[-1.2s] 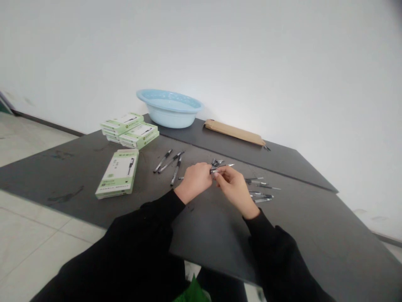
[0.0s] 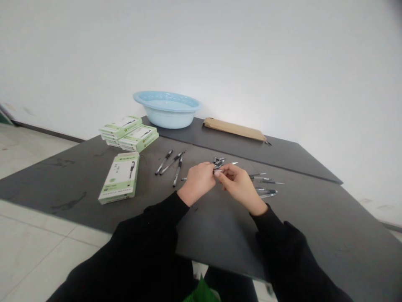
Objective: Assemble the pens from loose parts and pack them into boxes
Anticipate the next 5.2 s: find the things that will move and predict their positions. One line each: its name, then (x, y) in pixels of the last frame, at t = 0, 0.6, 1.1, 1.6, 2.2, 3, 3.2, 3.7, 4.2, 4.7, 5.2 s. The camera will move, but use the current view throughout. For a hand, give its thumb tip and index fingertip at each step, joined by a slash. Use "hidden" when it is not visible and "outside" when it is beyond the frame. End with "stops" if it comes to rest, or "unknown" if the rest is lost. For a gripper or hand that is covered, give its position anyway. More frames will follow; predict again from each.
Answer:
bunch of black gel pens: (214, 170) (214, 171) (214, 171) (215, 172) (205, 156) (206, 158) (204, 156) (213, 164) stops
clear pen cap with black clip: hidden hidden hidden hidden hidden (217, 162) (228, 152) (235, 164) (233, 163) (233, 165) (232, 169)
left hand: (213, 174)/(213, 174) (212, 174)/(213, 175) (213, 174)/(213, 175) (212, 175)/(212, 176) (206, 159)/(204, 164) (206, 160)/(205, 165) (212, 160)/(213, 166) (225, 169)/(223, 176) (224, 168)/(224, 172) (225, 169)/(223, 175) (223, 172)/(223, 176)
right hand: (217, 173)/(218, 174) (218, 173)/(220, 177) (218, 174)/(218, 173) (217, 173)/(219, 177) (235, 169)/(230, 167) (220, 168)/(216, 169) (232, 157)/(227, 151) (252, 157)/(252, 155) (250, 158)/(250, 156) (242, 162)/(242, 160) (241, 166)/(240, 163)

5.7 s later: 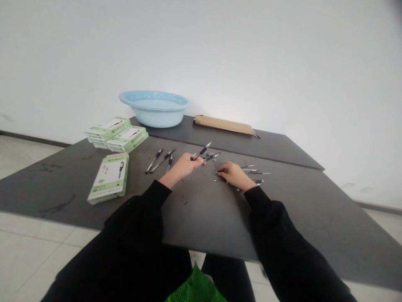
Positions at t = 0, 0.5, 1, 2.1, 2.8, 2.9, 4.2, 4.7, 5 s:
bunch of black gel pens: (196, 156) (201, 163) (201, 163) (201, 168) (192, 153) (190, 151) (191, 155) (195, 159) (196, 160)
clear pen cap with black clip: (219, 173) (219, 159) (219, 160) (214, 165) hidden hidden hidden hidden hidden
clear pen cap with black clip: hidden hidden hidden hidden (243, 168) (246, 166) (207, 156) (206, 158) (203, 159)
left hand: (204, 159)/(201, 168) (202, 167)/(202, 170) (202, 166)/(202, 169) (198, 170)/(199, 172) (193, 155)/(194, 156) (190, 152)/(190, 153) (189, 159)/(190, 159) (192, 162)/(193, 162) (193, 163)/(193, 162)
right hand: (221, 173)/(219, 173) (227, 158)/(225, 157) (227, 161)/(224, 158) (223, 166)/(218, 166) (253, 169)/(248, 168) (252, 165)/(246, 164) (211, 157)/(210, 157) (211, 161)/(208, 159) (209, 163)/(205, 161)

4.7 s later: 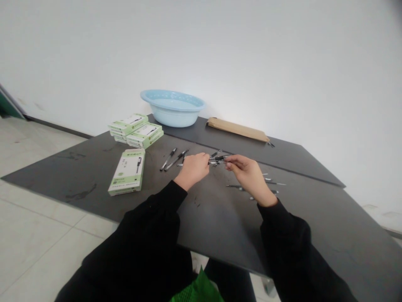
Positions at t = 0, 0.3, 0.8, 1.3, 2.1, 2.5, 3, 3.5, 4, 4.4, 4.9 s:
bunch of black gel pens: (209, 160) (210, 161) (214, 160) (212, 157) (211, 159) (204, 156) (167, 154) (165, 154) stops
left hand: (207, 163)/(207, 163) (207, 164)/(207, 164) (209, 163)/(211, 164) (218, 161)/(219, 166) (214, 163)/(216, 162) (208, 161)/(209, 157) (164, 161)/(162, 156) (180, 159)/(168, 151) (180, 158)/(169, 149) (223, 172)/(224, 172) (239, 185)/(241, 188)
right hand: (227, 165)/(224, 162) (225, 167)/(221, 164) (221, 161)/(222, 158) (216, 158)/(211, 153) (217, 160)/(211, 156) (211, 158)/(205, 150) (218, 174)/(210, 173) (221, 179)/(212, 179) (263, 180)/(252, 177) (264, 189)/(258, 187) (258, 199)/(253, 197)

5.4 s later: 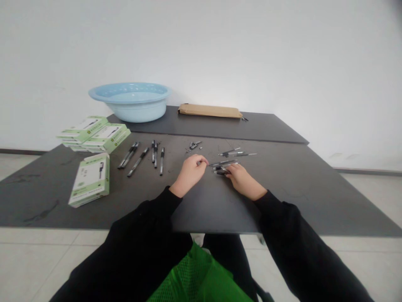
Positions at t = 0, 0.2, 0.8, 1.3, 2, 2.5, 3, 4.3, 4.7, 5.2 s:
bunch of clear pen barrels: (224, 169) (220, 160) (197, 162) (194, 158) (188, 162) (182, 158) (183, 159) (184, 156) (187, 162) (192, 165)
clear pen barrel with black grip: (227, 170) (227, 170) (227, 170) (227, 170) (222, 171) (202, 162) hidden hidden hidden hidden
thin ink refill: (220, 164) (220, 164) (220, 164) (220, 164) (220, 164) (213, 163) (207, 163) (216, 154) (246, 138) (235, 140)
left hand: (204, 164)/(209, 167) (217, 163)/(221, 163) (201, 151)/(207, 154) (201, 152)/(205, 153) (201, 156)/(198, 156) (198, 145)/(195, 153) (195, 146)/(192, 159) (202, 157)/(199, 162) (206, 156)/(207, 161) (211, 165)/(212, 168)
right hand: (229, 174)/(226, 176) (224, 163)/(221, 163) (218, 148)/(215, 148) (202, 167)/(196, 160) (228, 170)/(225, 171) (206, 156)/(202, 156) (209, 163)/(207, 164) (216, 156)/(216, 154) (232, 141)/(229, 147) (223, 145)/(221, 151)

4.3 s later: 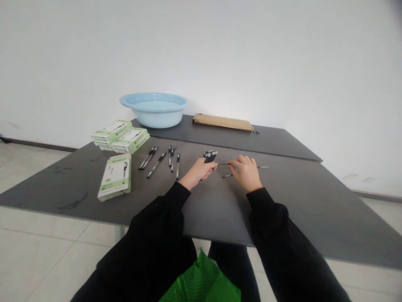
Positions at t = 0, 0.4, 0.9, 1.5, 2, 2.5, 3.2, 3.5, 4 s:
bunch of clear pen barrels: (206, 163) (210, 169) (212, 172) (208, 167) (204, 167) (210, 168) (213, 171) stops
thin ink refill: (229, 164) (261, 150) (251, 152) hidden hidden hidden hidden hidden hidden
thin ink refill: (228, 175) (228, 175) (228, 175) (228, 175) (228, 175) (233, 181) (254, 162) (255, 155) (256, 155)
left hand: (217, 165)/(214, 170) (222, 165)/(222, 169) (226, 173)/(227, 176) (220, 163)/(222, 167) (216, 160)/(217, 164) (222, 165)/(224, 169) (226, 171)/(228, 173) (227, 174)/(229, 175) (227, 175)/(230, 176)
right hand: (230, 166)/(229, 163) (248, 152)/(244, 158) (240, 156)/(237, 161) (236, 174)/(231, 170) (234, 175)/(228, 177) (232, 173)/(237, 174) (251, 161)/(251, 167) (246, 158)/(245, 159) (248, 158)/(246, 160)

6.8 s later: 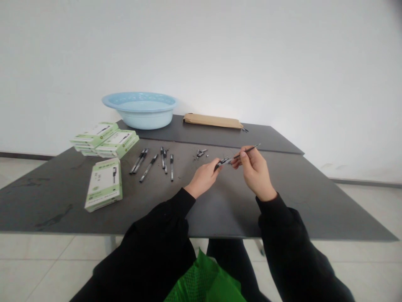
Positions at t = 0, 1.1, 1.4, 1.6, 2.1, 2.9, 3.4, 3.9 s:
bunch of clear pen barrels: (215, 169) (188, 147) (180, 149) (184, 150) (194, 156) (202, 165) stops
small silver pen tip: hidden hidden hidden hidden (213, 163) (220, 155) (214, 159) (215, 159)
left hand: (222, 166)/(221, 166) (193, 145)/(193, 147) (185, 146)/(184, 148) (190, 148)/(189, 148) (200, 156)/(200, 159) (213, 166)/(212, 171) stops
right hand: (242, 152)/(239, 155) (221, 157)/(217, 155) (208, 155)/(205, 155) (208, 158)/(206, 159) (217, 163)/(212, 164) (220, 154)/(219, 154) (214, 158)/(215, 164) (216, 159)/(215, 160)

